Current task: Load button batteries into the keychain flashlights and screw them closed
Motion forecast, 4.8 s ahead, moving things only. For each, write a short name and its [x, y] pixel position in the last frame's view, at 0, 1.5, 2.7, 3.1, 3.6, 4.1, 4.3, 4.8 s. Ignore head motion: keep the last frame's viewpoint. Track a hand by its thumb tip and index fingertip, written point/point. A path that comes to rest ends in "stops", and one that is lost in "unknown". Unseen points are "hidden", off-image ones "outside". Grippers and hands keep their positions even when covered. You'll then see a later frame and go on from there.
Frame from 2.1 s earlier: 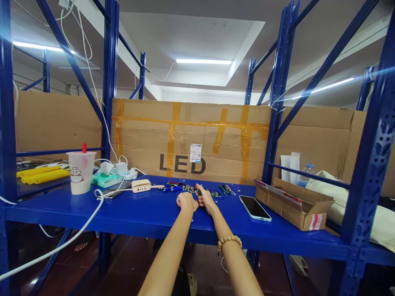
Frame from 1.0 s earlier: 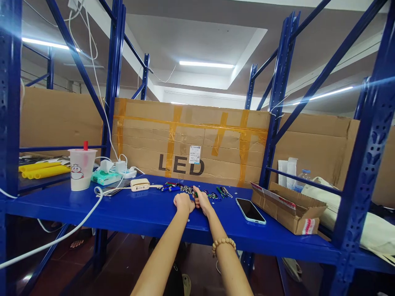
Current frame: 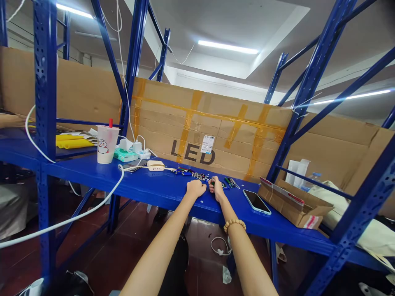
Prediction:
green keychain flashlight: [212, 183] [211, 182] [200, 172] [196, 173] [202, 177] [197, 175] [193, 174] [197, 177]
left hand: [204, 187]/[200, 185] [205, 186]/[201, 185] [204, 173]/[203, 171] [198, 171]/[198, 173] [204, 177]/[207, 175] [200, 175]/[200, 176] [197, 173]/[195, 173] [202, 176]/[201, 177]
right hand: [207, 176]/[206, 177] [208, 177]/[206, 177] [216, 175]/[213, 177] [209, 182]/[209, 179] [203, 183]/[201, 177] stops

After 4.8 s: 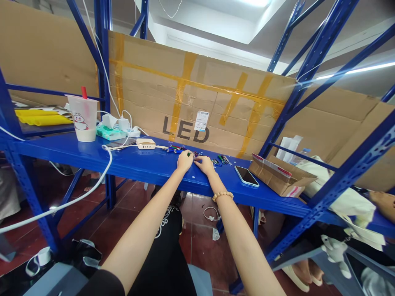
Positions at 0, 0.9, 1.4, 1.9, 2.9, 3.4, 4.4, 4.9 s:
right hand: [193, 160]/[194, 160] [196, 157]/[196, 155] [196, 156]/[197, 157] [198, 157]/[198, 156] [201, 154]/[200, 153] [203, 154]/[202, 153] [192, 157]/[193, 153] [194, 159]/[195, 161]

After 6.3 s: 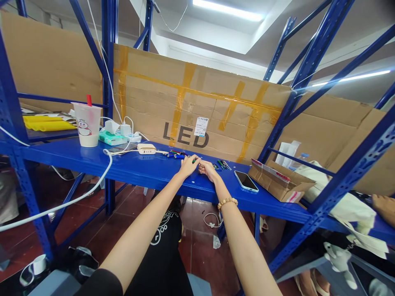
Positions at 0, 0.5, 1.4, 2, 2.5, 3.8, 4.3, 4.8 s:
green keychain flashlight: [194, 161] [194, 162] [195, 164] [196, 163] [195, 161] [185, 157] [187, 158] [189, 158]
left hand: [199, 159]/[200, 162] [196, 159]/[194, 160] [197, 161]/[194, 159] [196, 159]/[200, 161] [201, 161]/[200, 160] [190, 157]/[192, 162] [191, 149]/[190, 154] [192, 158]/[192, 159]
right hand: [198, 159]/[195, 163] [198, 157]/[198, 162] [194, 164]/[195, 164] [196, 162]/[197, 168] [200, 157]/[199, 167] [188, 152]/[190, 164] [203, 150]/[206, 158] [202, 159]/[203, 160]

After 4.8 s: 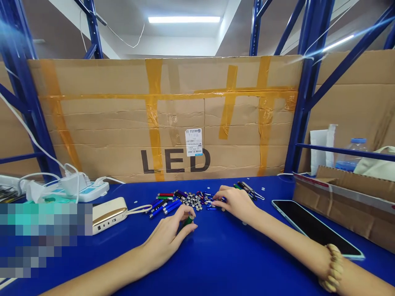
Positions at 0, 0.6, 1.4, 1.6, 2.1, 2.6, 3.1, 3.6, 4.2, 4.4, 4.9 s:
green keychain flashlight: [188, 220] [184, 211] [187, 217] [190, 224] [188, 221] [188, 221] [191, 230] [189, 221] [189, 217] [189, 221] [190, 232]
silver button battery: hidden hidden [196, 217] [197, 225] [197, 223] [197, 220] [198, 229] [197, 223] [195, 220] [194, 222] hidden
left hand: [194, 222]/[194, 218] [191, 213]/[194, 210] [191, 218]/[196, 218] [192, 224]/[199, 223] [193, 222]/[199, 225] [194, 222]/[198, 224] [194, 232]/[198, 233] [191, 223]/[197, 222] [191, 218]/[197, 215] [193, 221]/[197, 224] [194, 233]/[191, 238]
right hand: [213, 202]/[214, 201] [204, 202]/[204, 198] [195, 218]/[194, 219] [194, 229]/[198, 225] [194, 226]/[200, 222] [197, 221]/[201, 223] [197, 240]/[201, 228] [194, 219]/[197, 213] [197, 220]/[194, 216] [205, 219]/[196, 222] [201, 229]/[205, 231]

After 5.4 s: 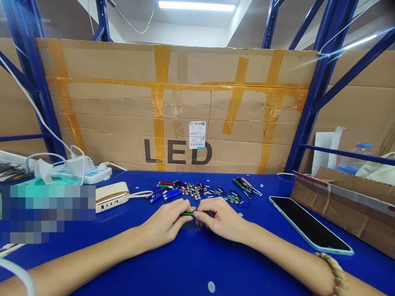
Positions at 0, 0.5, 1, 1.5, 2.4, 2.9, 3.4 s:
green keychain flashlight: [188, 214] [186, 206] [169, 187] [175, 192] [189, 199] [189, 200] [193, 210]
silver button battery: hidden hidden hidden hidden [198, 192] [197, 197] [200, 210]
left hand: [190, 214]/[190, 220] [191, 206]/[194, 205] [178, 185]/[177, 187] [182, 191]/[183, 191] [189, 202]/[192, 199] [189, 202]/[195, 201] [192, 213]/[200, 210]
right hand: [194, 213]/[197, 226] [197, 199]/[199, 214] [215, 192]/[221, 201] [203, 199]/[200, 193] [199, 192]/[197, 186] [197, 200]/[195, 197] [198, 212]/[202, 223]

